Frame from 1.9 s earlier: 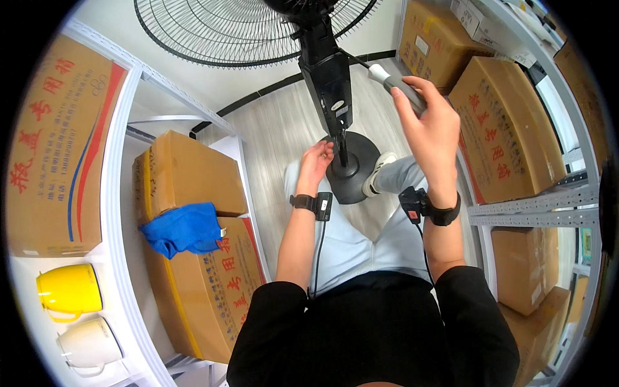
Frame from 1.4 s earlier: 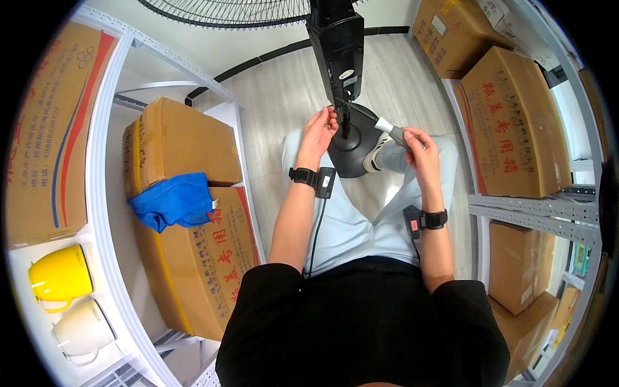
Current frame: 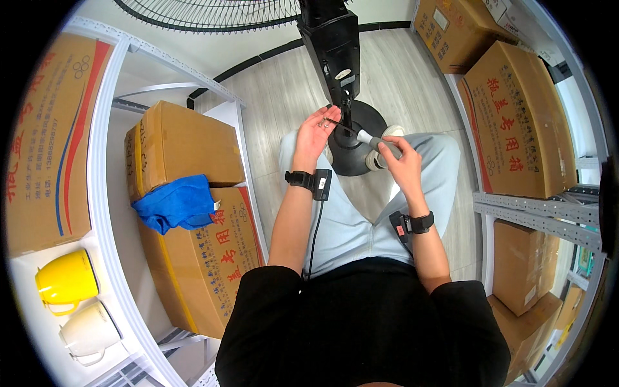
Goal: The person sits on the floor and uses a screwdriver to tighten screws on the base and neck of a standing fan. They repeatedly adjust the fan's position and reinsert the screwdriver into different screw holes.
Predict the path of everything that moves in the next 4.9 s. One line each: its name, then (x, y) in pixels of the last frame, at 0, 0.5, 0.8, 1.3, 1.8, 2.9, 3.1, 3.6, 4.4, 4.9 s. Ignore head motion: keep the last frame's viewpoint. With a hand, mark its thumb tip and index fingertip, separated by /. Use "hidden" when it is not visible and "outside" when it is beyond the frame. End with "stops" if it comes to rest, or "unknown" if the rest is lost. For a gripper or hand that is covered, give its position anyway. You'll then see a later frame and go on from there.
gray and white screwdriver: (375, 143) (375, 143) (374, 143) (373, 143) (373, 143) (377, 137) (373, 138) (374, 140) (398, 82) (387, 71)
left hand: (322, 114)/(326, 108) (324, 115)/(327, 108) (321, 114)/(325, 107) (320, 114)/(324, 106) (319, 113)/(323, 106) (316, 112)/(321, 104) (316, 110)/(323, 103) (323, 114)/(326, 105) (339, 31)/(314, 15) (337, 28)/(314, 17)
right hand: (381, 145)/(386, 141) (381, 144)/(386, 138) (380, 145)/(385, 140) (381, 146)/(384, 143) (379, 146)/(383, 143) (379, 149)/(387, 132) (376, 148)/(384, 132) (377, 150)/(385, 135) (403, 102)/(418, 80) (392, 91)/(408, 69)

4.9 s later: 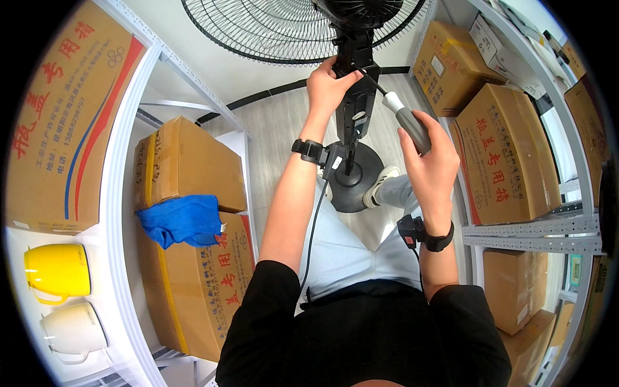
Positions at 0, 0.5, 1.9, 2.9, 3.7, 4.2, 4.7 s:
gray and white screwdriver: (403, 115) (394, 109) stops
left hand: (359, 75)/(340, 62) (368, 73)/(344, 58) (370, 87)/(372, 76) (369, 89)/(371, 83) stops
right hand: (406, 130)/(418, 114) (397, 117)/(413, 109) (399, 126)/(415, 112) stops

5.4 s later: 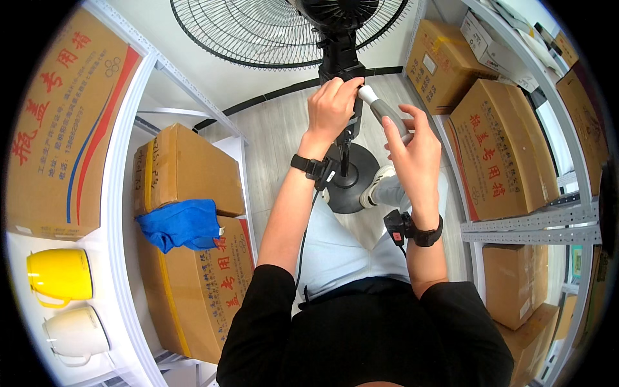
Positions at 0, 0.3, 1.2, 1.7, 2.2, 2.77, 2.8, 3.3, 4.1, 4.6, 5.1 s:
gray and white screwdriver: (378, 106) (383, 109) (372, 180) (369, 185) (368, 185) (365, 183) (366, 183) (382, 166) (364, 142) stops
handful of small screws: hidden hidden (326, 170) (325, 171) (325, 170) (325, 170) (325, 170) (342, 136) stops
left hand: (355, 90)/(359, 81) (350, 91)/(354, 80) (321, 156)/(327, 158) (315, 156)/(325, 159) (318, 154)/(327, 154) (320, 153)/(328, 154) (320, 153)/(329, 154) (332, 117)/(345, 114) (338, 114)/(349, 110) stops
right hand: (385, 124)/(402, 111) (383, 127)/(396, 108) (376, 184)/(373, 177) (373, 188)/(371, 182) (371, 189)/(370, 183) (369, 192)/(371, 179) (369, 193)/(371, 179) (381, 176)/(388, 162) (365, 152)/(376, 137) (362, 157)/(367, 147) (369, 150)/(375, 142)

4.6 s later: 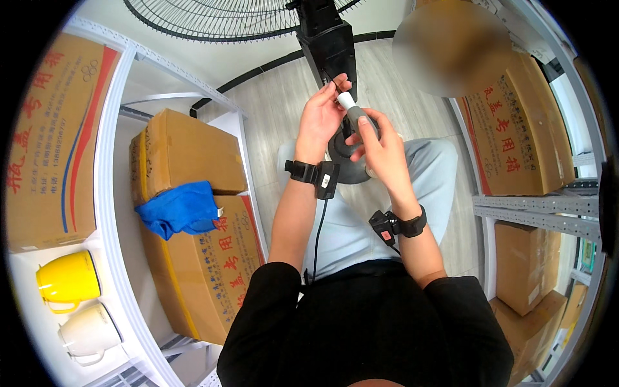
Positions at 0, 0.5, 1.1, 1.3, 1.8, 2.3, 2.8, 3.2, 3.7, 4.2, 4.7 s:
gray and white screwdriver: (354, 112) (358, 111) (356, 113) (357, 109) (357, 110) (357, 110) (358, 109) (362, 109) (380, 143) (375, 146) (379, 151)
handful of small screws: (338, 104) (338, 106) (336, 102) hidden hidden hidden hidden hidden (326, 136) stops
left hand: (328, 80)/(339, 78) (329, 80)/(340, 79) (331, 81)/(340, 79) (331, 81)/(341, 79) (331, 80)/(339, 77) (331, 79)/(341, 75) (330, 80)/(339, 79) (331, 81)/(341, 79) (325, 127)/(329, 119) (324, 132)/(327, 122) (326, 133)/(329, 126)
right hand: (355, 128)/(362, 116) (363, 120)/(370, 110) (366, 118)/(367, 115) (366, 120)/(376, 109) (361, 118)/(370, 110) (362, 121)/(371, 108) (364, 120)/(373, 111) (365, 123)/(373, 109) (387, 148)/(384, 142) (382, 151)/(380, 146) (386, 155)/(385, 149)

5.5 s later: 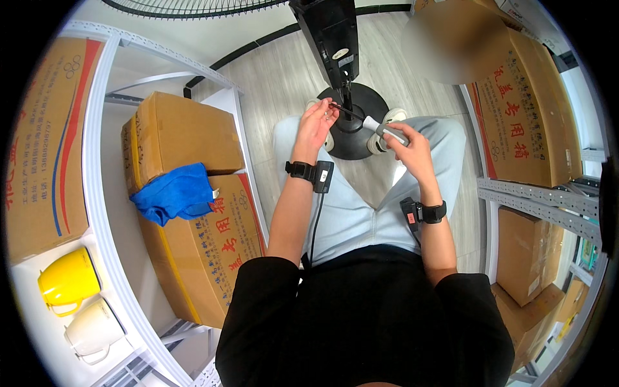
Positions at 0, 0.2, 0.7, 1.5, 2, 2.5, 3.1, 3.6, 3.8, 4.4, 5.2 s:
gray and white screwdriver: (381, 130) (381, 129) (386, 130) (404, 124) (419, 77) (403, 68) (396, 72) stops
handful of small screws: (327, 116) (328, 116) (333, 115) (342, 114) (339, 110) (338, 110) hidden hidden hidden hidden hidden
left hand: (324, 101)/(330, 100) (325, 100)/(330, 99) (334, 101)/(339, 98) (343, 98)/(352, 100) (336, 97)/(344, 95) (336, 97)/(344, 94) (355, 88)/(368, 88) (390, 55)/(393, 65) (394, 58)/(403, 64) (393, 61)/(400, 64) (390, 61)/(400, 63)
right hand: (387, 136)/(388, 127) (388, 136)/(389, 127) (392, 139)/(395, 127) (411, 136)/(414, 118) (422, 92)/(432, 76) (405, 77)/(417, 70) (408, 75)/(403, 74) (408, 90)/(418, 73) (415, 84)/(412, 79) (414, 93)/(428, 80) (419, 88)/(420, 81)

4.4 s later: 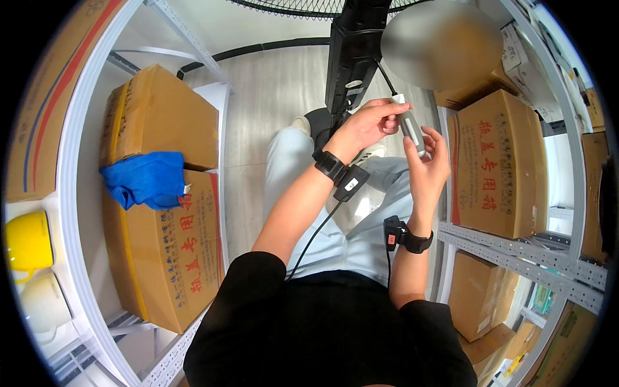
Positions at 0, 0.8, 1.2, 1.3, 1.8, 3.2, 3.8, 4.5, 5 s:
left hand: (403, 106)/(408, 109) (400, 104)/(408, 109) (398, 98)/(406, 105) (396, 95)/(405, 103) (388, 86)/(402, 93) (382, 80)/(390, 87) (382, 82)/(387, 87) (383, 82)/(391, 85) (368, 105)/(376, 100)
right hand: (414, 139)/(428, 130) (420, 136)/(421, 129) (413, 136)/(420, 126) (414, 135)/(417, 126) (404, 135)/(416, 125) (411, 130)/(413, 125) (412, 128)/(418, 122) (406, 129)/(422, 118) (419, 133)/(420, 128)

